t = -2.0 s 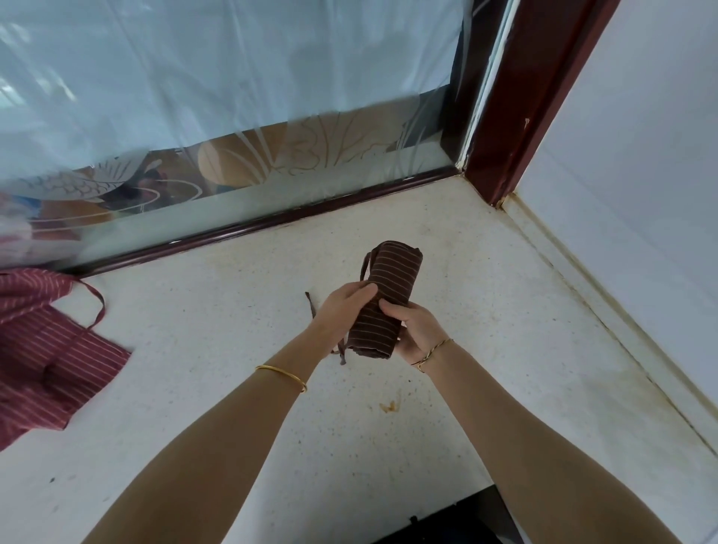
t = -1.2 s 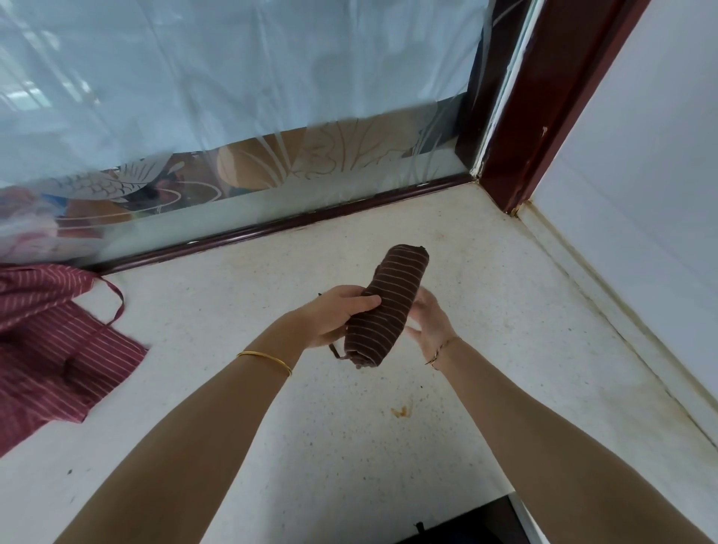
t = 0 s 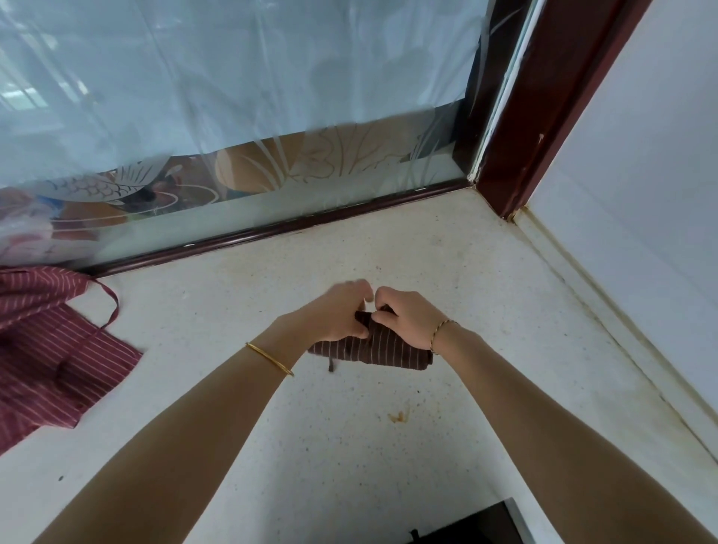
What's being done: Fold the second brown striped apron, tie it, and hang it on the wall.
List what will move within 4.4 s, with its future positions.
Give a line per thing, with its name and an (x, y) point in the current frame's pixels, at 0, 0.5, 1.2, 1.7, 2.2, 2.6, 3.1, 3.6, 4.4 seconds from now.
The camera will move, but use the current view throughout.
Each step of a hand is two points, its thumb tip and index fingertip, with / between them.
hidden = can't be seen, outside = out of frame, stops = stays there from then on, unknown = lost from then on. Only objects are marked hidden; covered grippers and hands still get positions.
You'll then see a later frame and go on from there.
brown striped apron: (371, 344) (386, 331) (377, 392) (376, 395) (380, 397) (387, 400) (388, 399) (389, 398) (381, 391)
left hand: (367, 327)/(371, 302) (387, 334)/(377, 311) (372, 371)/(359, 388) (381, 362)/(381, 377) (396, 374)/(388, 378) (391, 359)/(394, 368) (392, 373)/(390, 366) (389, 367)/(397, 350) (383, 366)/(382, 369)
right hand: (374, 310)/(380, 312) (400, 315)/(401, 327) (374, 378)/(387, 368) (373, 374)/(385, 362) (396, 339)/(389, 350) (424, 362)/(407, 366) (397, 385)/(397, 390) (407, 358)/(389, 357) (397, 356)/(394, 367)

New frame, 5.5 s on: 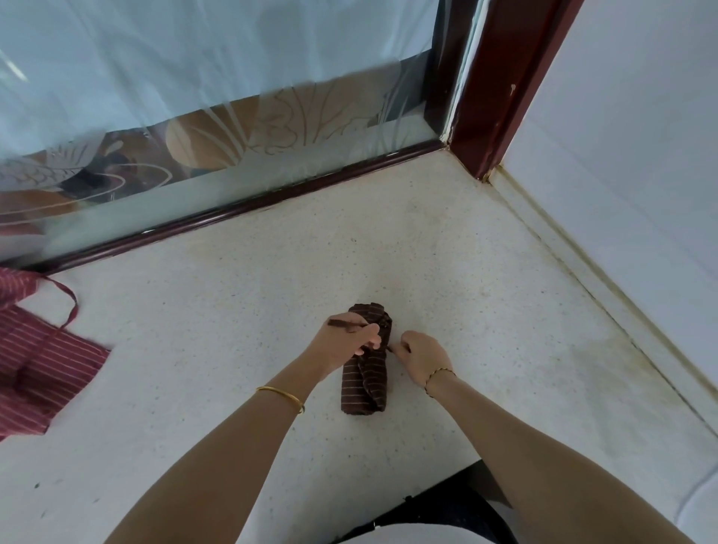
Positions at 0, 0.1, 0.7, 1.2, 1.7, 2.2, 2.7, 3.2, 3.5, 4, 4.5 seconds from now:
brown striped apron: (367, 361) (366, 362) (368, 365) (371, 363) (366, 369) (358, 367) (364, 355) (369, 352) (422, 298) outside hidden
left hand: (375, 325)/(378, 337) (377, 330)/(379, 334) (379, 337)/(383, 339) (381, 344)/(378, 342) (361, 343)/(373, 334) (366, 343)/(367, 339) (346, 343)/(340, 349) (347, 339)/(342, 343) (406, 276)/(407, 258) outside unknown
right hand: (393, 340)/(407, 356) (394, 335)/(405, 353) (391, 342)/(379, 340) (388, 354)/(393, 354) (377, 348)/(379, 350) (376, 348)/(373, 343) (402, 351)/(402, 353) (402, 340)/(402, 342) (436, 275)/(433, 273) outside unknown

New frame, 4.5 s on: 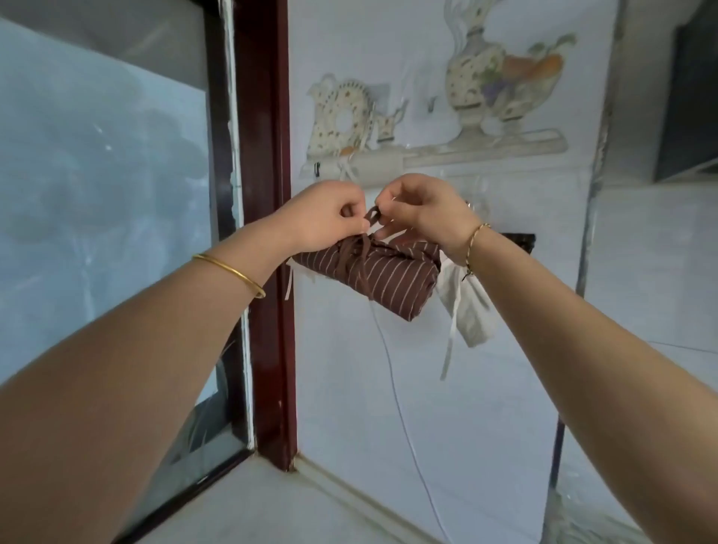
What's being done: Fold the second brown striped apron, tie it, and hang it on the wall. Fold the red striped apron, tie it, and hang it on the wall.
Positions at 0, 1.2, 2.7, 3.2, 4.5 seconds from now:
brown striped apron: (372, 269) (441, 118) hidden hidden hidden
left hand: (368, 225)/(359, 226) (426, 94)/(425, 100) (103, 419)/(109, 407) unknown
right hand: (380, 206)/(382, 206) (455, 90)/(474, 79) (143, 409)/(132, 384) outside outside

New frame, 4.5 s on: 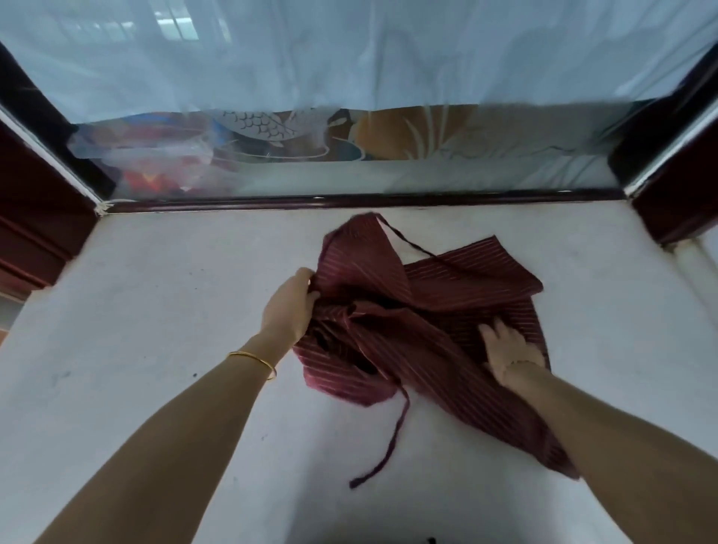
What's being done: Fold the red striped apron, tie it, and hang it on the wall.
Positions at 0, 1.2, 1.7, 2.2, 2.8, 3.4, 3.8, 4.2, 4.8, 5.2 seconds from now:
red striped apron: (415, 331) (496, 133) (568, 160) (529, 497) (425, 368) (463, 337) (444, 353) (444, 349) (424, 336) (427, 338)
left hand: (313, 287)/(312, 279) (281, 68)/(270, 51) (323, 113)/(317, 85) (307, 422)/(289, 384) (280, 329)/(289, 298) (228, 288)/(217, 284) (256, 304)/(252, 294) (325, 390)/(335, 343) (254, 365)/(268, 356) (316, 366)/(316, 337)
right hand: (486, 358)/(485, 322) (694, 15)/(651, 31) outside (594, 424)/(606, 404) (425, 318)/(416, 291) (477, 351)/(481, 309) (452, 325)/(452, 288) (406, 334)/(405, 310) (388, 330)/(399, 318) (379, 327)/(398, 323)

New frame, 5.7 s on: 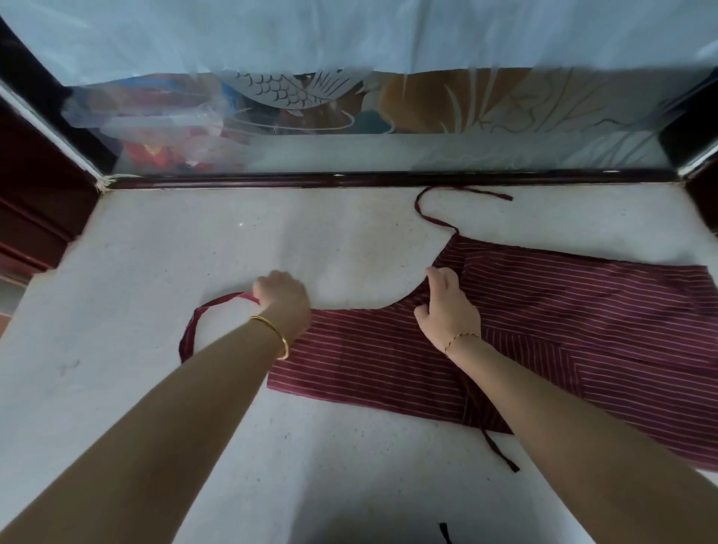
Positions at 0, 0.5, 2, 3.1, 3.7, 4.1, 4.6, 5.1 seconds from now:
red striped apron: (494, 342) (499, 350) (497, 331) (502, 331) (502, 337) (505, 343) (508, 344) (501, 370)
left hand: (289, 311)/(285, 303) (445, 285)/(435, 263) (470, 233)/(467, 209) (496, 271)/(534, 236) (443, 296)/(450, 271) (503, 438)/(505, 390) (434, 389)/(463, 352) (378, 353)/(380, 355)
right hand: (422, 304)/(429, 272) (504, 274)/(503, 253) (505, 237)/(511, 237) (682, 286)/(708, 252) (593, 317)/(604, 289) (550, 379)/(559, 359) (614, 430)/(600, 375) outside/(696, 392)

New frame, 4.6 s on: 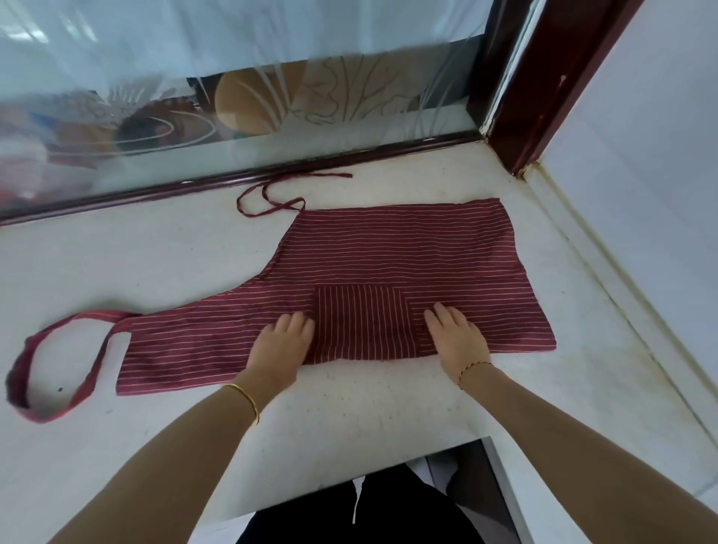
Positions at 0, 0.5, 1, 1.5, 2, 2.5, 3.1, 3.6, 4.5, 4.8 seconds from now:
red striped apron: (353, 297) (345, 319) (328, 278) (330, 277) (331, 272) (330, 271) (338, 269) (314, 261) stops
left hand: (291, 353)/(312, 313) (223, 330)/(237, 335) (241, 254)/(245, 263) (292, 250)/(306, 245) (289, 238)/(301, 232) (306, 268)/(299, 251) (132, 315)/(128, 285) (102, 311)/(108, 312) (140, 282)/(125, 273) (156, 288)/(127, 288)
right hand: (447, 345)/(429, 303) (513, 306)/(499, 296) (476, 233)/(472, 240) (405, 240)/(406, 239) (403, 225)/(408, 226) (371, 258)/(377, 246) (239, 294)/(250, 251) (230, 308)/(254, 252) (239, 278)/(236, 264) (226, 293)/(230, 268)

